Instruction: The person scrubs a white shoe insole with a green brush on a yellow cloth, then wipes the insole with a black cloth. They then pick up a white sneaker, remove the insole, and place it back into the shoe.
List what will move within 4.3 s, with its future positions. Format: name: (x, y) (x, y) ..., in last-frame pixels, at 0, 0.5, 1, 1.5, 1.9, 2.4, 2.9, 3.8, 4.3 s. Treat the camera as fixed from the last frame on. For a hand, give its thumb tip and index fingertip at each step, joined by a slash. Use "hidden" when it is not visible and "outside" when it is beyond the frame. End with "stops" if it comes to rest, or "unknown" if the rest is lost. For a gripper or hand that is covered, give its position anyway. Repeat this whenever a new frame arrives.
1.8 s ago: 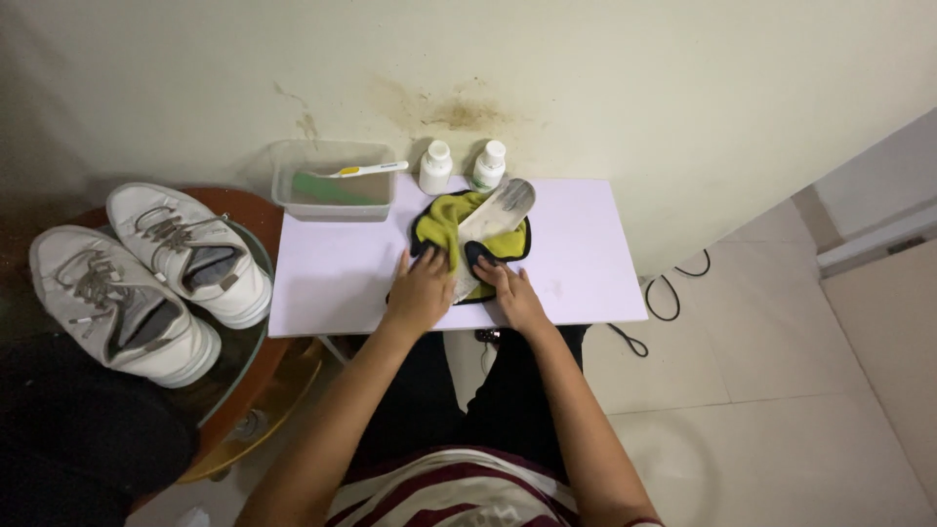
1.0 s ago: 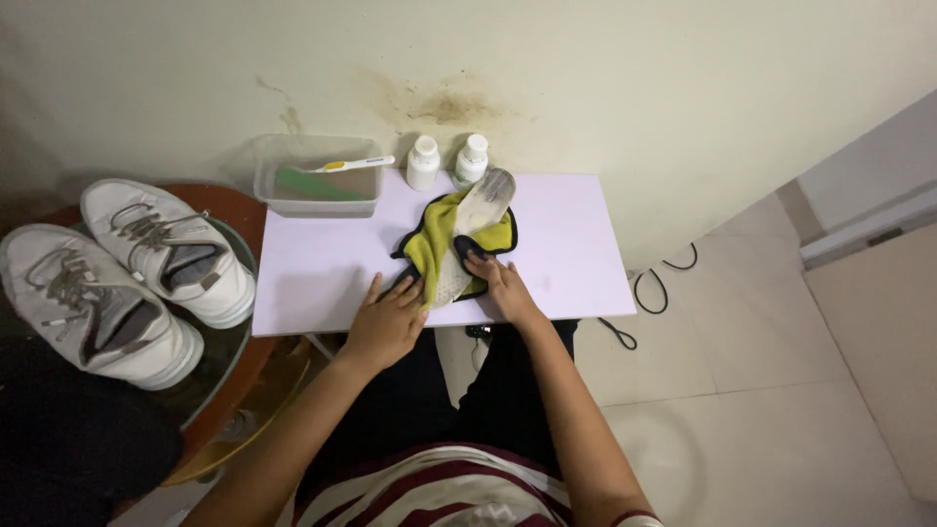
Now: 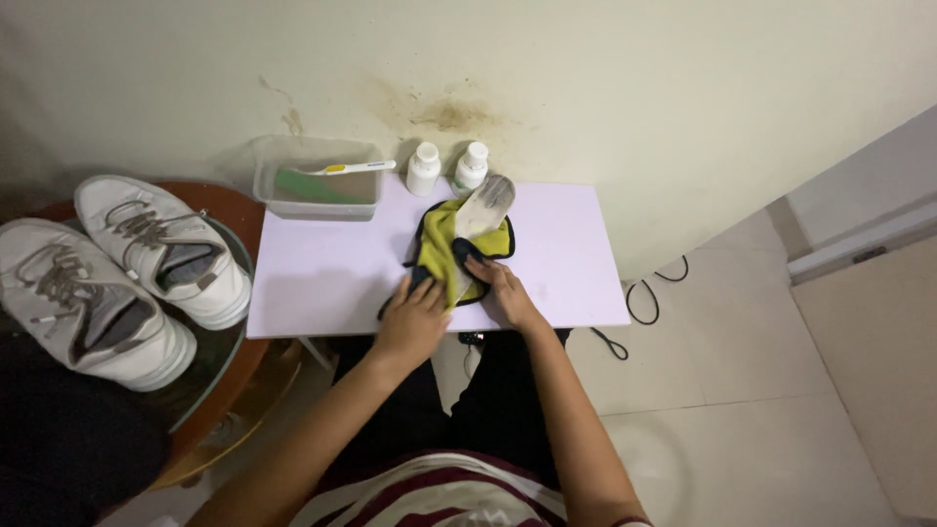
yellow and dark gray cloth: (454, 256) (430, 258) (432, 257) (457, 281) (459, 276) (465, 284) (458, 276) (459, 290) (450, 282)
white shoe insole: (470, 234) (477, 252) (477, 252) (477, 252) (477, 252) (492, 244) (491, 245) (481, 256) (481, 258)
left hand: (452, 316)/(447, 293) (350, 259)/(322, 245) (404, 313)/(396, 307) (416, 262)/(421, 256) (432, 222)/(433, 216) (469, 234)/(471, 236) (487, 298)/(481, 255) (484, 287)/(495, 274) (492, 290)/(477, 267)
right hand: (497, 264)/(464, 260) (509, 297)/(506, 280) (512, 267)/(515, 254) (554, 228)/(557, 215) (521, 208)/(524, 206) (513, 230)/(511, 216) (486, 273)/(484, 250) (534, 330)/(540, 350) (480, 296)/(479, 259)

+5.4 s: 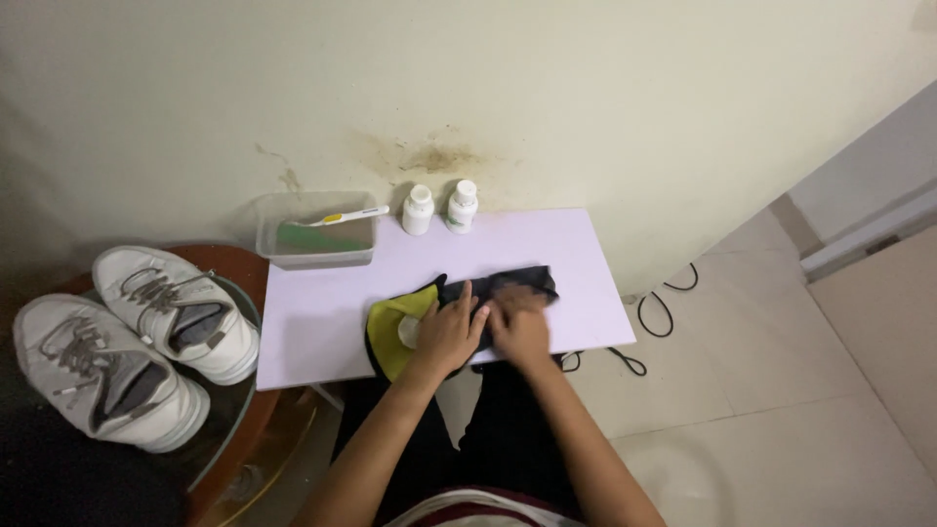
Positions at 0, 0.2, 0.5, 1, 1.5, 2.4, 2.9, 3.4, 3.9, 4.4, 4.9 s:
left hand: (488, 310)/(468, 282) (485, 307)/(467, 282) (482, 307)/(463, 283) (485, 305)/(467, 285) (483, 309)/(472, 293) (469, 321)/(470, 293) (465, 321)/(463, 294) (451, 294)/(460, 281) (431, 340)/(405, 309) (375, 298)/(372, 286) (394, 294)/(389, 280)
right hand: (486, 303)/(492, 300) (510, 309)/(517, 298) (474, 343)/(475, 317) (501, 322)/(502, 305) (514, 290)/(516, 279) (489, 287)/(492, 282) (466, 321)/(466, 308) (474, 337)/(474, 327) (541, 344)/(549, 319) (541, 321)/(549, 318) (498, 266)/(503, 258)

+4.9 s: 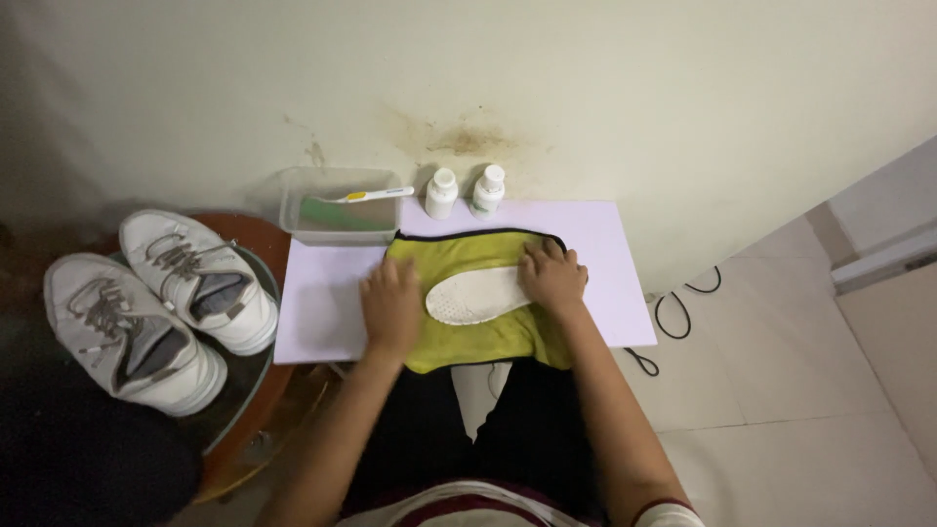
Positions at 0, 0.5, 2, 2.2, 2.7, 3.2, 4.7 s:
white shoe insole: (498, 290) (497, 294) (482, 295) (482, 296) (481, 296) (476, 297) (487, 298)
left hand: (415, 279)/(412, 265) (430, 306)/(422, 287) (468, 320)/(466, 292) (466, 322)/(466, 295) (470, 321)/(478, 296) (480, 322)/(485, 296) (413, 358)/(413, 352)
right hand: (523, 257)/(528, 249) (563, 281)/(568, 259) (522, 316)/(517, 290) (524, 312)/(549, 278) (577, 349)/(612, 340) (489, 318)/(488, 293) (572, 332)/(593, 337)

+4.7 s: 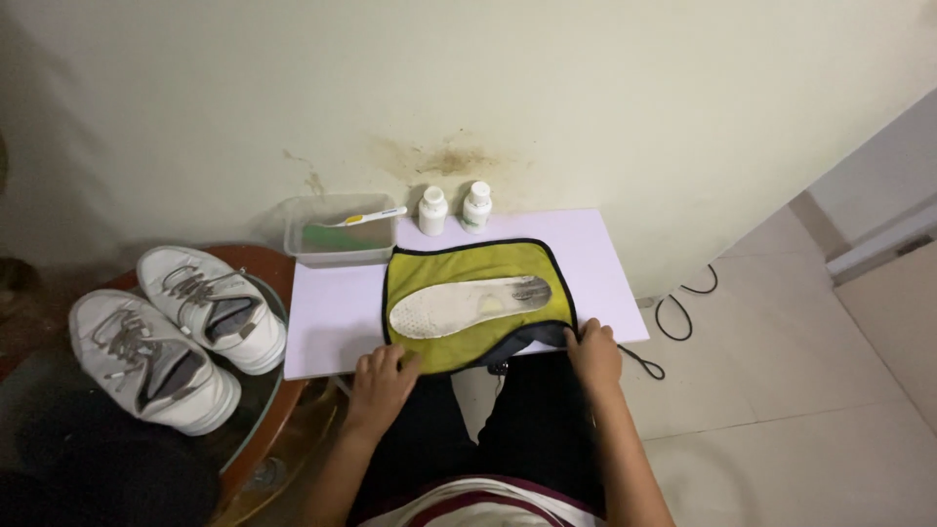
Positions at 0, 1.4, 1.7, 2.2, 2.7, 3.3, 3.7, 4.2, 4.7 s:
white shoe insole: (470, 303) (470, 303) (470, 303) (470, 303) (470, 303) (470, 303) (475, 311) (469, 304) (479, 285)
left hand: (415, 365)/(415, 359) (487, 340)/(477, 310) (470, 332)/(458, 309) (454, 339)/(449, 315) (471, 327)/(465, 305) (460, 376)/(447, 357) (453, 363)/(442, 343) (445, 346)/(434, 308) (311, 317)/(308, 294)
right hand: (565, 331)/(585, 335) (489, 339)/(496, 315) (490, 319)/(504, 297) (489, 317)/(502, 297) (470, 312)/(474, 299) (517, 348)/(529, 345) (544, 315)/(558, 296) (539, 291)/(542, 292) (559, 294)/(559, 293)

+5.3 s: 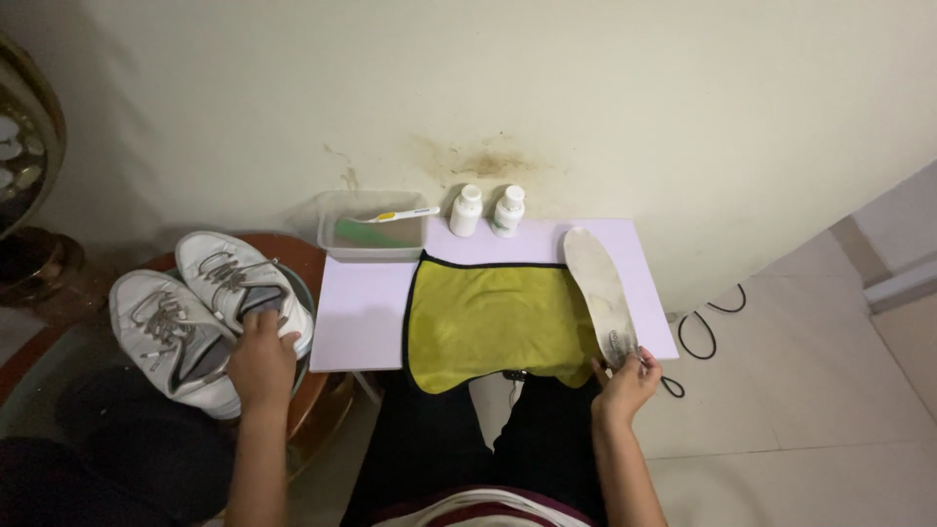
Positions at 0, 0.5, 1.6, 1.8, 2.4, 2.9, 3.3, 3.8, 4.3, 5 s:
white shoe insole: (602, 297) (603, 295) (603, 295) (603, 295) (603, 295) (603, 295) (603, 293) (638, 311) (592, 411) (546, 374)
white sneaker: (243, 291) (236, 290) (518, 308) (517, 310) (516, 314) (518, 313) (523, 317) (522, 317) (526, 324) (520, 319)
left hand: (295, 336)/(276, 322) (264, 317)/(260, 310) (519, 388)/(534, 380) (512, 381)/(532, 376) (488, 316)/(489, 286) (479, 311)/(485, 305) (515, 317)/(520, 321) (504, 301)/(521, 298) (518, 311)/(520, 323) (519, 303)/(523, 298)
right hand: (634, 355)/(644, 352) (564, 361)/(576, 338) (551, 355)/(544, 360) (546, 350)/(543, 365) (556, 317)/(559, 309) (555, 322)/(556, 316) (609, 368)/(605, 320) (669, 389)/(660, 364) (629, 483)/(609, 459) (559, 436)/(542, 402)

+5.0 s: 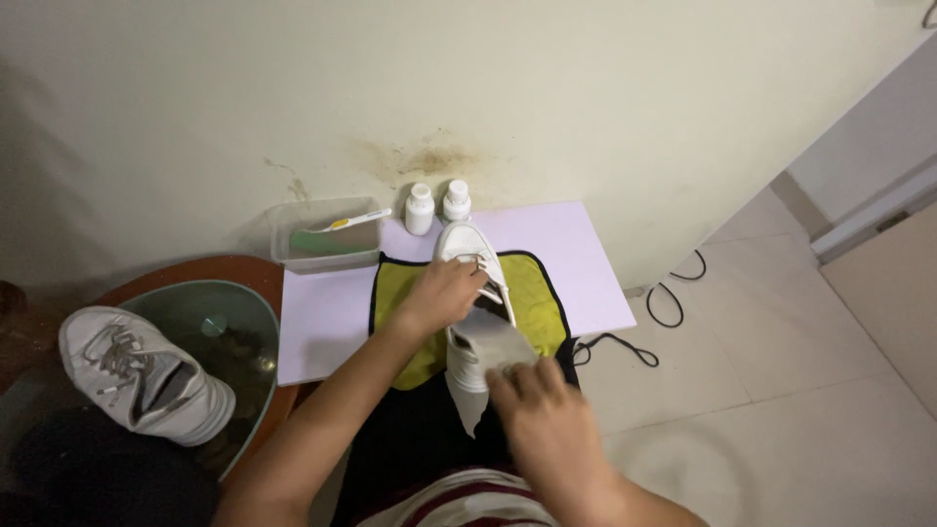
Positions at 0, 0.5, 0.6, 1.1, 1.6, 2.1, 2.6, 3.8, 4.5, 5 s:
yellow and dark gray cloth: (468, 315) (468, 315) (468, 315) (468, 315) (468, 315) (468, 315) (466, 319) (465, 319) (481, 305) (459, 296)
white shoe insole: (496, 348) (481, 318) (480, 315) (477, 316) (475, 317) hidden hidden hidden hidden hidden
white sneaker: (474, 303) (474, 301) (474, 302) (474, 302) (472, 301) (478, 304) (475, 302) (475, 301) (448, 311) (399, 319)
left hand: (473, 288)/(477, 283) (477, 286)/(478, 278) (477, 286)/(478, 281) (480, 286)/(478, 282) (475, 282)/(476, 274) (465, 325)/(436, 294) (491, 349)/(472, 345) (493, 366)/(463, 350) (452, 378)/(438, 371) (417, 402)/(391, 410)
right hand: (513, 404)/(494, 374) (485, 343)/(481, 340) (479, 337)/(474, 336) (475, 340)/(474, 337) (476, 347)/(482, 352) (550, 329)/(570, 312) (546, 341)/(546, 350) (587, 325)/(602, 314) (535, 234)/(545, 213) (421, 353)/(426, 319)

